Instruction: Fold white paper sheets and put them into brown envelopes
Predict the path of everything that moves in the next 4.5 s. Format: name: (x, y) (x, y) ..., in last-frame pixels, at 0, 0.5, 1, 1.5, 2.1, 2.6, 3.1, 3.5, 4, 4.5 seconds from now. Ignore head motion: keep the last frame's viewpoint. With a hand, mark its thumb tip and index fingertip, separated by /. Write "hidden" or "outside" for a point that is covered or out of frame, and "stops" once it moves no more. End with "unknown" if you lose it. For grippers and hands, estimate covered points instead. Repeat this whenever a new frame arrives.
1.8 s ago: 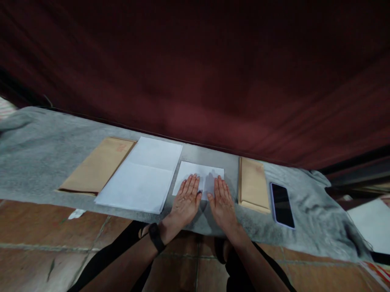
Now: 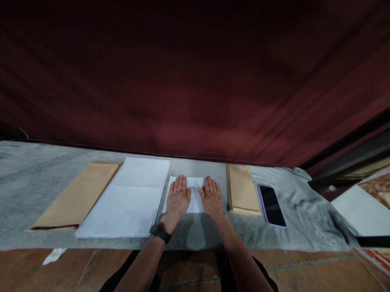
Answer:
folded white paper sheet: (190, 195) (190, 194) (189, 190) (182, 182) (193, 195) (194, 200) stops
left hand: (188, 190)/(184, 179) (203, 204)/(196, 188) (198, 204)/(201, 187) (167, 182)/(174, 176) (174, 198)/(170, 187) (168, 204)/(170, 192) (171, 204)/(173, 197) (189, 220)/(194, 203) (185, 217)/(180, 202) (175, 204)/(175, 193)
right hand: (201, 190)/(206, 179) (214, 189)/(218, 182) (212, 182)/(206, 185) (202, 190)/(195, 189) (212, 197)/(211, 195) (215, 201)/(217, 190) (212, 200)/(213, 188) (188, 225)/(193, 204) (199, 220)/(209, 200) (199, 213)/(203, 195)

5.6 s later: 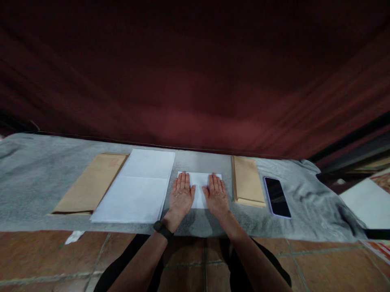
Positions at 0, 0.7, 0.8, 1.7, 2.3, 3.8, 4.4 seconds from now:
left hand: (193, 187)/(187, 176) (200, 188)/(201, 176) (200, 188)/(202, 176) (189, 184)/(183, 173) (196, 202)/(196, 186) (188, 200)/(185, 186) (217, 219)/(222, 208)
right hand: (204, 188)/(211, 176) (202, 186)/(202, 175) (200, 185)/(201, 175) (211, 186)/(220, 175) (203, 203)/(207, 187) (211, 205)/(218, 189) (215, 192)/(213, 182)

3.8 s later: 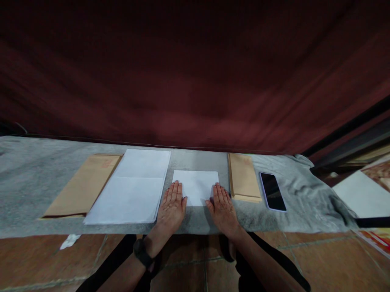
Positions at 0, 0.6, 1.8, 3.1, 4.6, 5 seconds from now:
left hand: (184, 198)/(181, 184) (214, 216)/(218, 204) (215, 183)/(216, 174) (196, 188)/(196, 176) (192, 203)/(193, 188) (187, 201)/(183, 186)
right hand: (208, 202)/(214, 186) (211, 188)/(210, 179) (221, 193)/(216, 190) (199, 187)/(200, 175) (196, 207)/(199, 190) (207, 201)/(212, 186)

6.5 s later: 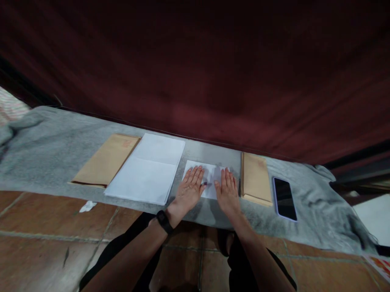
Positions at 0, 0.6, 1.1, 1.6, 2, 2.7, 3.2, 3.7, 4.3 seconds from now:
folded white paper sheet: (206, 180) (206, 180) (208, 180) (206, 180) (206, 180) (206, 180) (202, 181) (211, 172) (211, 187)
left hand: (205, 186)/(204, 172) (204, 175)/(204, 164) (198, 174)/(195, 163) (203, 186)/(204, 171) (199, 183)/(197, 168) (193, 182)/(191, 170) (207, 198)/(206, 178) (203, 188)/(211, 176) (192, 200)/(213, 196)
right hand: (216, 183)/(222, 171) (211, 178)/(214, 167) (217, 178)/(227, 169) (207, 187)/(211, 174) (214, 185)/(222, 173) (223, 186)/(229, 175) (224, 183)/(228, 177) (229, 180)/(228, 177) (245, 216)/(225, 224)

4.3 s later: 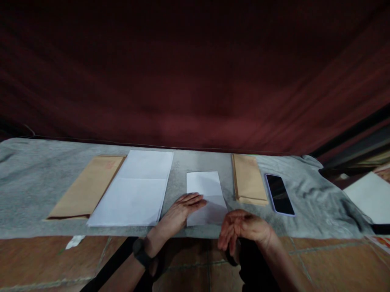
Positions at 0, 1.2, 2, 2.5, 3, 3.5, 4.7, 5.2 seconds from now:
folded white paper sheet: (205, 196) (205, 196) (203, 194) (203, 191) (202, 190) (202, 188) (201, 192) (202, 192)
left hand: (187, 214)/(208, 206) (193, 219)/(200, 212) (189, 202)/(191, 205) (188, 196)/(186, 202) (187, 194)/(187, 201) (186, 190)/(186, 193) (185, 190)/(183, 190) (187, 189)/(183, 187)
right hand: (237, 224)/(220, 236) (216, 194)/(205, 189) (216, 199)/(216, 199) (217, 196)/(219, 188) (215, 193)/(218, 184) (214, 188)/(219, 179) (215, 189)/(216, 183) (215, 189)/(216, 182)

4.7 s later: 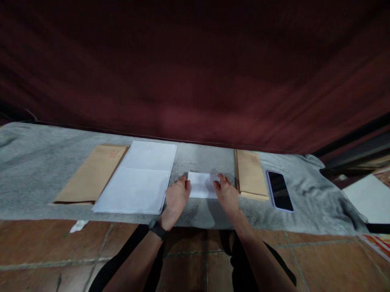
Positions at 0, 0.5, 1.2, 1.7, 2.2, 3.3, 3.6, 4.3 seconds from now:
left hand: (187, 182)/(186, 182) (189, 182)/(185, 180) (191, 181)/(189, 180) (205, 194)/(200, 178) (191, 191)/(190, 177) (193, 204)/(193, 185) (204, 195)/(205, 178) (198, 188)/(197, 175)
right hand: (217, 183)/(218, 177) (217, 183)/(218, 176) (199, 197)/(196, 184) (206, 195)/(204, 181) (217, 195)/(219, 181) (208, 207)/(214, 188) (211, 189)/(212, 177) (207, 190)/(212, 177)

